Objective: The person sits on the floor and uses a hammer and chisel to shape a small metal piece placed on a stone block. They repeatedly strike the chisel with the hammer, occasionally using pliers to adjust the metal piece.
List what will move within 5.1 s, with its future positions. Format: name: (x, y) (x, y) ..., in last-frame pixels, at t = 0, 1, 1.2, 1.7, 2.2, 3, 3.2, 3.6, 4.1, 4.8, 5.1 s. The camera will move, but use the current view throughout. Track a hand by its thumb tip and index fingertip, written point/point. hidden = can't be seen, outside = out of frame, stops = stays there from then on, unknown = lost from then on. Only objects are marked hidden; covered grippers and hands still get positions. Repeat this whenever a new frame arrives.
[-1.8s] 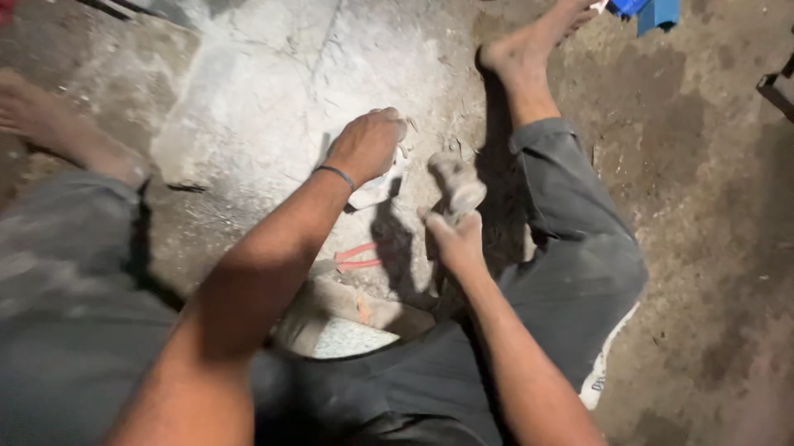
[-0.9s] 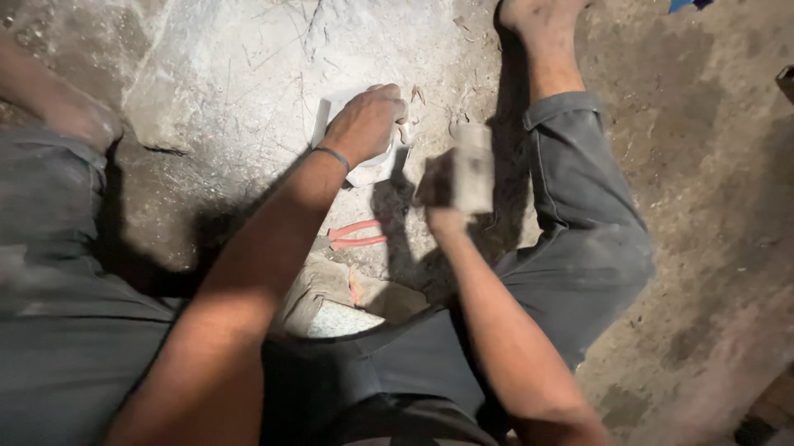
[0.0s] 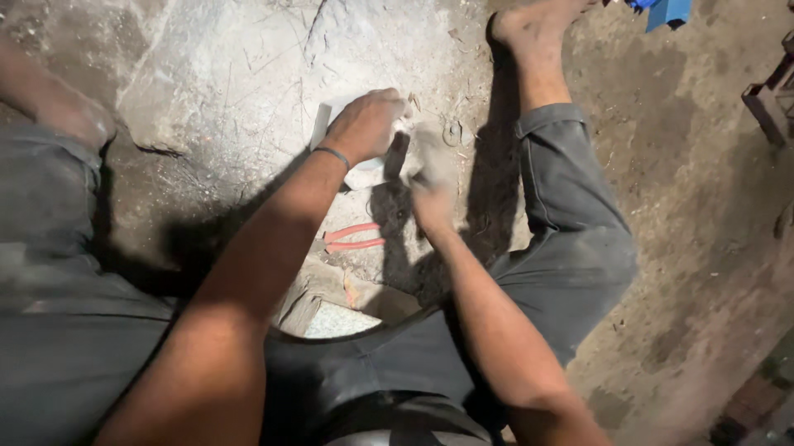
steel hammer: (433, 167) (492, 149) (490, 147) (438, 161) (417, 162) (429, 163) (456, 146) (443, 153) (454, 150) (469, 145) (437, 156)
left hand: (388, 124)/(406, 119) (406, 148)/(396, 136) (401, 147)/(392, 143) (386, 140)/(389, 140) (381, 141)/(388, 136) (396, 145)/(390, 140) (397, 142)/(389, 139) (394, 142)/(391, 138) (395, 142)/(391, 139) (396, 136)/(391, 136) (393, 136)/(388, 139)
right hand: (414, 181)/(422, 177) (441, 141)/(444, 150) (434, 145)/(436, 153) (408, 172)/(416, 183) (410, 174)/(419, 172) (413, 168)/(423, 184) (424, 161)/(429, 180) (416, 167)/(420, 183) (423, 167)/(429, 179) (432, 159)/(436, 175) (413, 166)/(422, 174)

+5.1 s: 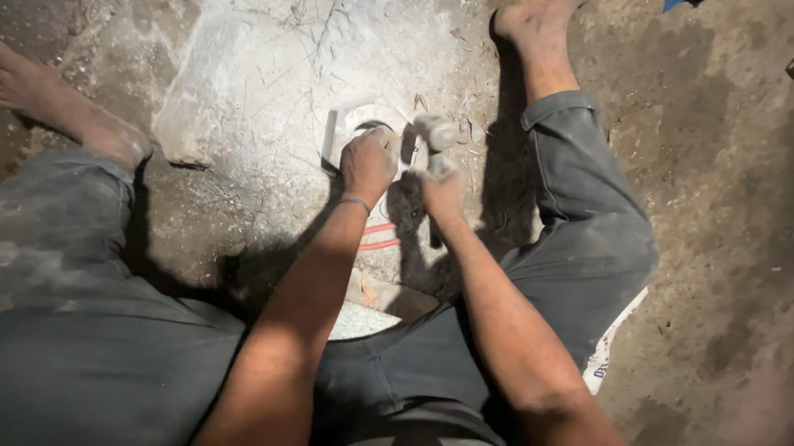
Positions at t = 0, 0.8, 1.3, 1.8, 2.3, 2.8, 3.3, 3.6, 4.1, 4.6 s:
steel hammer: (435, 154) (430, 167) (390, 198) (382, 182) (431, 205) stops
red-handled pliers: (377, 237) (377, 237) (377, 237) (377, 237) (377, 237) (356, 253) (367, 284) (412, 231) (494, 189) (435, 179)
small thin metal piece: (401, 138) (398, 138) (387, 133) (370, 126) (344, 115) (349, 105) hidden hidden hidden hidden
left hand: (395, 138)/(391, 141) (389, 139)/(386, 144) (397, 127)/(398, 127) (338, 124)/(334, 120) (330, 121)/(338, 109) (340, 113)/(341, 99) (340, 81)/(347, 76) (344, 82)/(345, 61) (367, 112)/(380, 39) (353, 92)/(364, 40)
right hand: (418, 168)/(427, 175) (415, 181)/(419, 195) (407, 129)/(399, 132) (377, 140)/(390, 137) (367, 241)/(366, 236) (365, 253)/(370, 251) (353, 261)/(361, 254) (399, 219)/(411, 199) (447, 181)/(464, 148) (409, 194)/(412, 167)

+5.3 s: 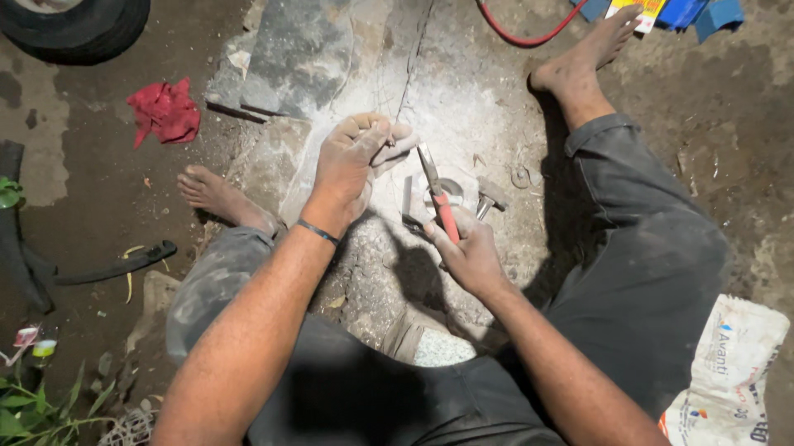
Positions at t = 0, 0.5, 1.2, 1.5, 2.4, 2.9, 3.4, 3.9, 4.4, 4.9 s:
steel hammer: (485, 206) (485, 206) (485, 206) (485, 206) (485, 206) (485, 206) (486, 204) (484, 208) (462, 173) (433, 188)
red-handled pliers: (439, 198) (412, 210) (409, 200) (399, 208) (405, 270) stops
small thin metal piece: (390, 139) (391, 144) (397, 134) (382, 130) (327, 105) (362, 113) (410, 177) (418, 183) (416, 186) (412, 187)
left hand: (382, 126)/(387, 125) (386, 129)/(389, 128) (390, 126)/(402, 129) (391, 128)/(397, 135) (313, 84)/(335, 86) (355, 125)/(355, 116) (402, 175)/(400, 173) (407, 178)/(411, 177) (406, 185)/(411, 184) (410, 188)/(410, 186)
right hand: (430, 228)/(439, 229) (417, 244)/(405, 252) (416, 231)/(406, 241) (409, 234)/(404, 252) (410, 291)/(423, 305) (456, 233)/(468, 238) (487, 214)/(493, 213) (489, 211)/(490, 212) (466, 212)/(483, 223) (440, 211)/(453, 220)

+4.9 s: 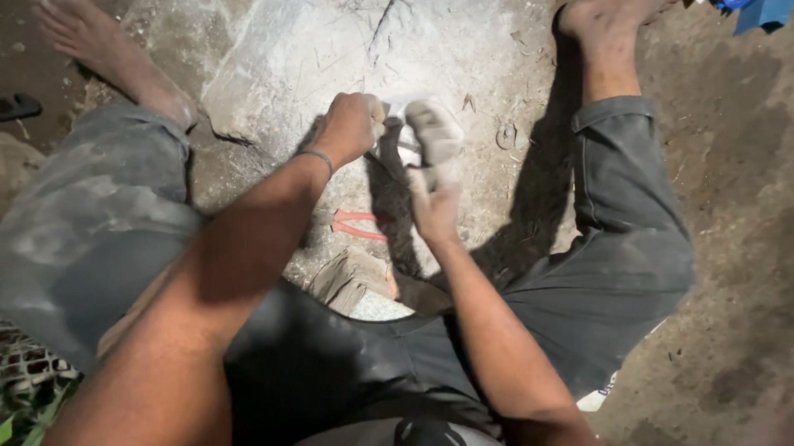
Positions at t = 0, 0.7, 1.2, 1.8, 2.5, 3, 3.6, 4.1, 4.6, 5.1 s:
steel hammer: (434, 144) (442, 132) (448, 129) (450, 133) (416, 160) (394, 235) stops
small thin metal piece: (381, 125) (384, 127) (385, 126) (384, 128) (389, 129) (432, 139) (438, 131) (428, 144) (463, 142) hidden
left hand: (378, 126)/(378, 123) (376, 119)/(377, 117) (378, 122)/(378, 120) (382, 125)/(380, 121) (376, 117)/(386, 108) (425, 137)/(420, 115) (402, 88)/(396, 60) (404, 95)/(399, 79) (406, 94)/(407, 68) (294, 62)/(285, 35)
right hand: (408, 165)/(418, 178) (416, 164)/(418, 168) (423, 160)/(422, 168) (426, 159)/(426, 174) (402, 178)/(414, 182) (432, 153)/(426, 152) (435, 138)/(445, 134) (422, 151)/(433, 151) (452, 136)/(476, 135) (633, 242)/(631, 240)

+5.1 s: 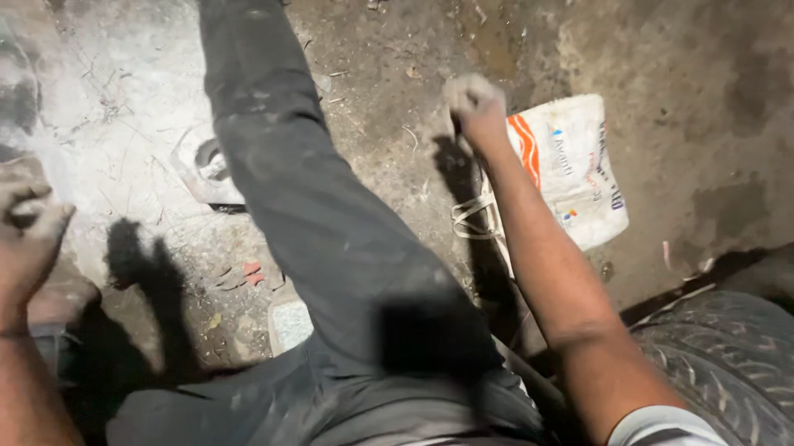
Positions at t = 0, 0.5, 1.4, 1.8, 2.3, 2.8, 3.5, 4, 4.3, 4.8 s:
steel hammer: (290, 254) (290, 254) (290, 254) (290, 254) (290, 254) (279, 257) (267, 243) (267, 151) (252, 156) (252, 156)
small metal pin: hidden hidden hidden (250, 177) (119, 157) (120, 157) (130, 154) hidden hidden hidden
white printed sack: (561, 176) (560, 176) (437, 165) stops
left hand: (70, 210)/(43, 197) (35, 205)/outside outside (62, 182)/(53, 164) (117, 168)/(105, 151) (106, 161)/(96, 150) (123, 152)/(119, 149) (190, 176)/(187, 175) (197, 183)/(192, 187) (178, 183)/(175, 183)
right hand: (448, 92)/(446, 92) (538, 141)/(544, 135) (299, 193)/(312, 181) (256, 191)/(265, 180) (145, 150)/(146, 145) (295, 260)/(301, 249) (276, 249)/(287, 228) (273, 152)/(270, 163) (249, 161)/(252, 165) (251, 153)/(254, 160)

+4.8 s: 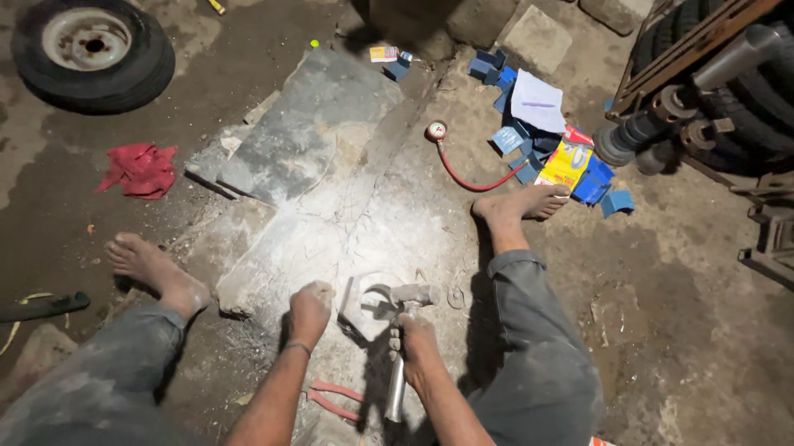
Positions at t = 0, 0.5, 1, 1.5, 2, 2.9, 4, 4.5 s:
steel hammer: (403, 322) (404, 321) (401, 311) (399, 301) (395, 301) (395, 302) (379, 310) (371, 303)
small metal pin: hidden hidden (372, 296) (365, 296) (362, 298) (356, 300) hidden hidden
left hand: (331, 291)/(328, 290) (346, 299)/(344, 297) (357, 298)/(357, 294) (356, 294)/(356, 291) stops
right hand: (399, 317)/(398, 323) (396, 333)/(395, 334) (393, 318)/(394, 323) (391, 296)/(392, 310) (383, 304)/(387, 321) (382, 309)/(385, 324) (366, 320)/(375, 334) (366, 313)/(372, 308)

